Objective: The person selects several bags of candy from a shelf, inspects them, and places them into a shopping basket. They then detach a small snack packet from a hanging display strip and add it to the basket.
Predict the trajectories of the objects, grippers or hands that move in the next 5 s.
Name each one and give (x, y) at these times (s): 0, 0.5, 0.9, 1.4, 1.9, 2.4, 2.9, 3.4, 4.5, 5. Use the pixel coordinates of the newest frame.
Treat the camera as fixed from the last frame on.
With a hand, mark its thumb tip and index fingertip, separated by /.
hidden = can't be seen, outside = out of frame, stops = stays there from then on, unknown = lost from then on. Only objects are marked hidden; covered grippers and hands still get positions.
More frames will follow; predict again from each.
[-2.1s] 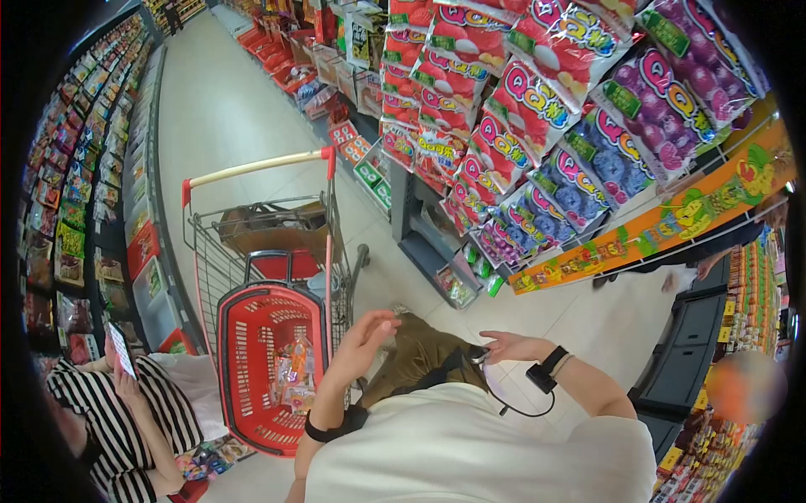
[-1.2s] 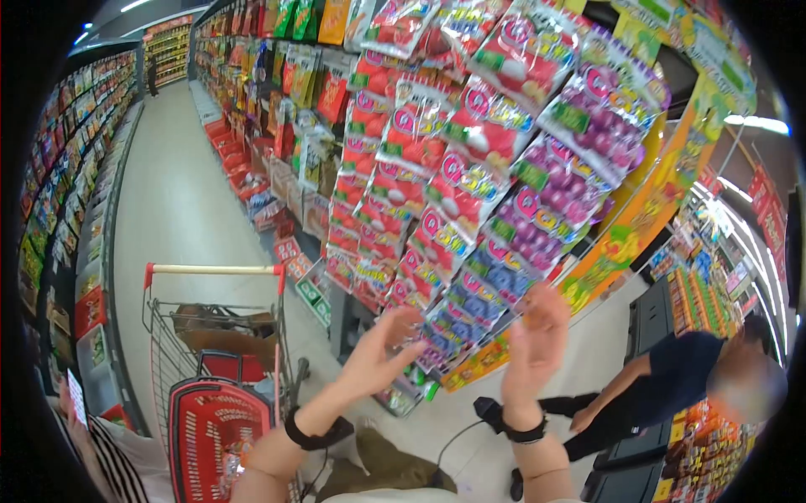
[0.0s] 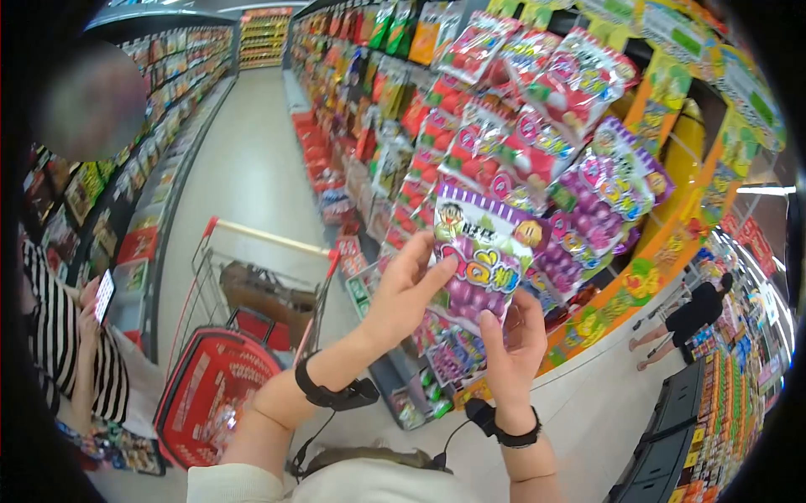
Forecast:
purple grape candy bag: (485, 258) (372, 325) (353, 332) (314, 344) (287, 394) hidden hidden hidden hidden hidden
purple grape candy bag: (607, 189) (607, 189) (607, 189) (607, 189) (607, 189) (607, 189) (609, 188) (396, 237) (237, 414) hidden
purple grape candy bag: (567, 251) (567, 251) (567, 251) (567, 251) (567, 251) (567, 251) (567, 251) (567, 251) (567, 251) (575, 237)
left hand: (453, 259)/(456, 237) (382, 307)/(407, 319) (350, 316)/(386, 322) (310, 326)/(342, 329) (270, 393)/(286, 382) (326, 342)/(342, 342) (587, 186)/(576, 162) (404, 227)/(445, 241) (249, 390)/(254, 378) (546, 254)/(536, 223)
right hand: (474, 326)/(504, 285) (391, 401)/(393, 388) (375, 398)/(374, 384) (343, 402)/(334, 399) (301, 395)/(301, 390) (364, 340)/(373, 317) (580, 265)/(631, 232) (398, 375)/(404, 353) (301, 397)/(300, 362) (530, 329)/(580, 293)

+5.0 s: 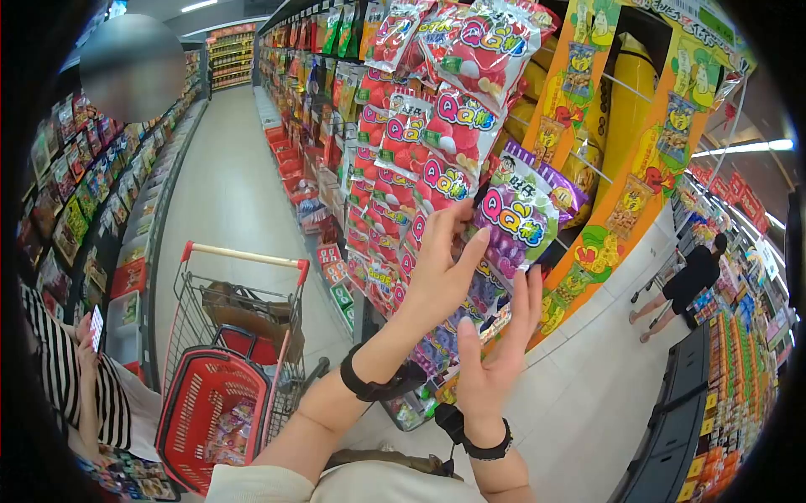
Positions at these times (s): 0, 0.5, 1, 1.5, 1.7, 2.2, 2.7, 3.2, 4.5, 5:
purple grape candy bag: (523, 214) (512, 152) (423, 274) (399, 297) (382, 296) (223, 396) hidden hidden hidden hidden
blue blueberry candy bag: (485, 275) (485, 275) (485, 275) (485, 275) (485, 275) (485, 275) (485, 275) (490, 255) (429, 324) (438, 329)
left hand: (484, 237)/(472, 205) (511, 231)/(483, 183) (367, 277)/(416, 270) (346, 291)/(395, 287) (343, 307)/(375, 300) (218, 392)/(228, 384) (404, 294)/(400, 262) (452, 286)/(461, 256) (392, 324)/(419, 326) (391, 322)/(419, 321)
right hand: (468, 322)/(525, 276) (481, 333)/(527, 255) (441, 364)/(438, 356) (403, 357)/(397, 358) (381, 358)/(377, 359) (275, 397)/(269, 399) (447, 343)/(472, 316) (455, 329)/(479, 292) (453, 362)/(442, 352) (462, 365)/(449, 357)

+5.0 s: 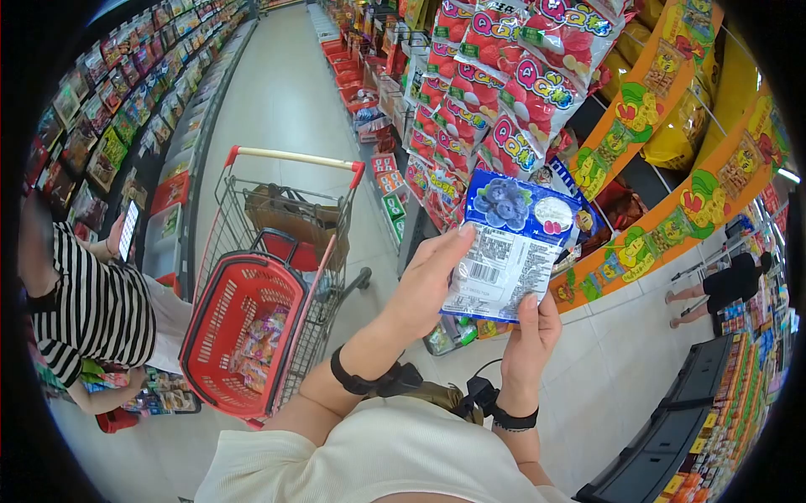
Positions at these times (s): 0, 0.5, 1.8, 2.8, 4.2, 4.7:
blue blueberry candy bag: (509, 249) (296, 260) hidden hidden hidden hidden
blue blueberry candy bag: (533, 230) (533, 230) (533, 230) (545, 221) (502, 256) (385, 237)
shopping cart with red basket: (268, 279) (268, 279) (310, 240) (329, 219) stops
left hand: (464, 228)/(495, 234) (283, 266)/(289, 261) (364, 277)/(353, 242) (521, 228)/(514, 199) (476, 266)/(517, 277) (374, 246)/(379, 237)
right hand: (532, 296)/(517, 283) (391, 317)/(387, 296) (442, 353)/(441, 342) (506, 302)/(546, 270) (533, 298)/(507, 298) (415, 276)/(413, 266)

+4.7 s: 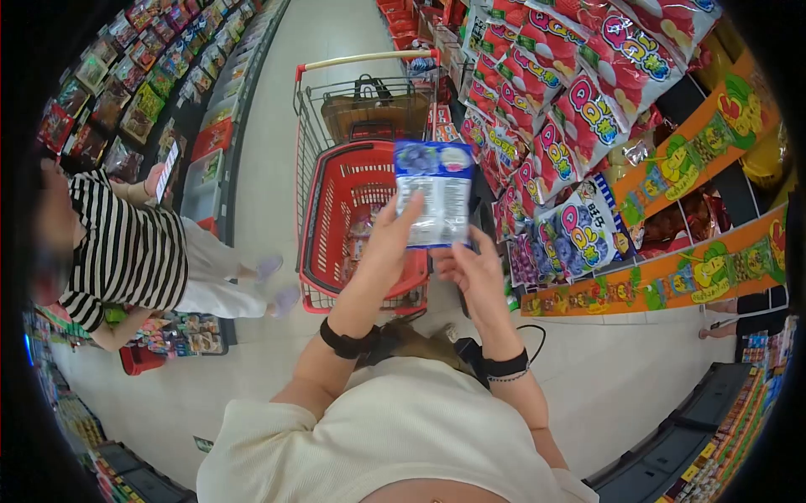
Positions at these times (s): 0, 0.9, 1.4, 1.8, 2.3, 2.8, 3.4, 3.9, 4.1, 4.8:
blue blueberry candy bag: (586, 230) (589, 239) (574, 231) (595, 258) (590, 268) (391, 211) hidden hidden hidden hidden
blue blueberry candy bag: (550, 248) (550, 248) (550, 248) (550, 248) (550, 248) (550, 248) (551, 251) (521, 227) (521, 231) (428, 200)
left hand: (421, 204)/(427, 194) (564, 238)/(568, 207) (587, 219)/(610, 253) (602, 245)/(627, 288) (597, 253)/(618, 295) (381, 202)/(375, 189) (539, 222)/(540, 221) (534, 213)/(557, 245) (534, 220)/(557, 251) (444, 187)/(460, 207)
right hand: (462, 243)/(462, 229) (549, 297)/(591, 284) (545, 337)/(580, 336) (546, 339)/(561, 338) (532, 343)/(546, 341) (424, 250)/(448, 230) (529, 295)/(564, 286) (476, 305)/(482, 297) (477, 310)/(481, 301) (414, 274)/(413, 264)

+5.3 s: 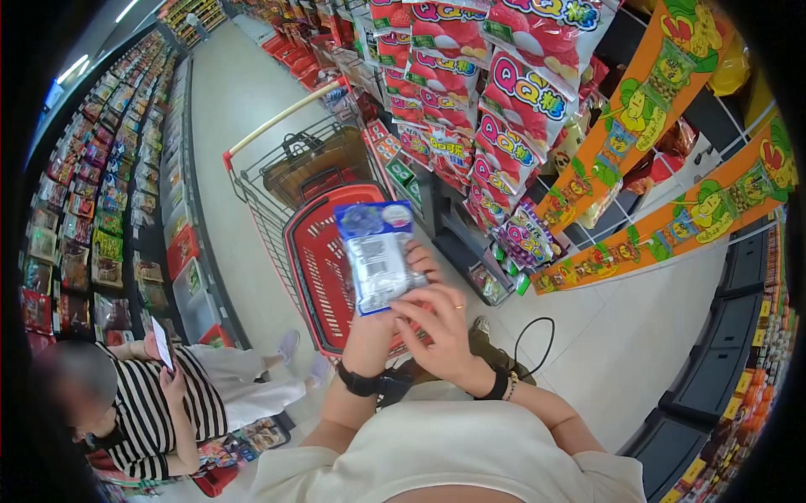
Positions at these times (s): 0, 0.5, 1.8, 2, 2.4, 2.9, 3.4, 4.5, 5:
blue blueberry candy bag: (380, 255) (562, 266) (601, 281) (599, 279) (526, 288) (462, 244) (463, 242) (588, 254) (519, 276)
purple grape candy bag: (528, 238) (528, 238) (528, 238) (528, 238) (528, 238) (528, 238) (532, 246) (513, 288) (579, 294)
left hand: (403, 238)/(419, 250) (584, 268)/(593, 284) (625, 282)/(632, 300) (625, 281)/(630, 298) (566, 271)/(572, 291) (473, 230)/(489, 235) (473, 228)/(490, 225) (567, 281)/(579, 302) (564, 275)/(583, 297)
right hand: (406, 322)/(400, 305) (499, 362)/(529, 330) (546, 359)/(570, 339) (548, 358)/(571, 340) (512, 367)/(522, 354) (529, 277)/(545, 265) (543, 268)/(541, 267) (490, 366)/(503, 382) (547, 366)/(539, 373)

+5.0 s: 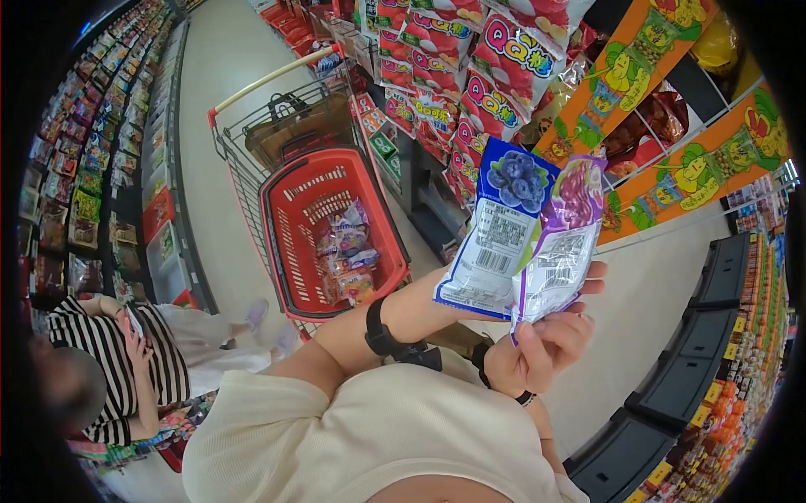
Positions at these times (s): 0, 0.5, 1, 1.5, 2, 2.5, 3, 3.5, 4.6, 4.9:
blue blueberry candy bag: (496, 230) (504, 229) (362, 216) (347, 230) hidden hidden hidden hidden hidden hidden
purple grape candy bag: (560, 245) (569, 234) (412, 203) hidden hidden hidden hidden hidden hidden hidden
purple grape candy bag: hidden hidden (509, 214) (492, 223) (481, 224) (525, 219) (538, 228) (540, 231) (454, 243) (479, 242)
left hand: (544, 230)/(564, 252) (548, 225)/(572, 248) (369, 201)/(396, 202) (442, 209)/(438, 192) (472, 197)/(483, 207) (546, 216)/(572, 240) (573, 244)/(580, 255) (563, 237)/(579, 260) (454, 214)/(469, 228) (462, 224)/(463, 234)
right hand: (523, 325)/(516, 329) (518, 313)/(523, 317) (413, 283)/(433, 239) (499, 233)/(506, 232) (513, 262)/(516, 246) (490, 306)/(508, 296) (493, 317)/(503, 312) (490, 322)/(514, 306) (449, 285)/(467, 269) (467, 260)/(477, 251)

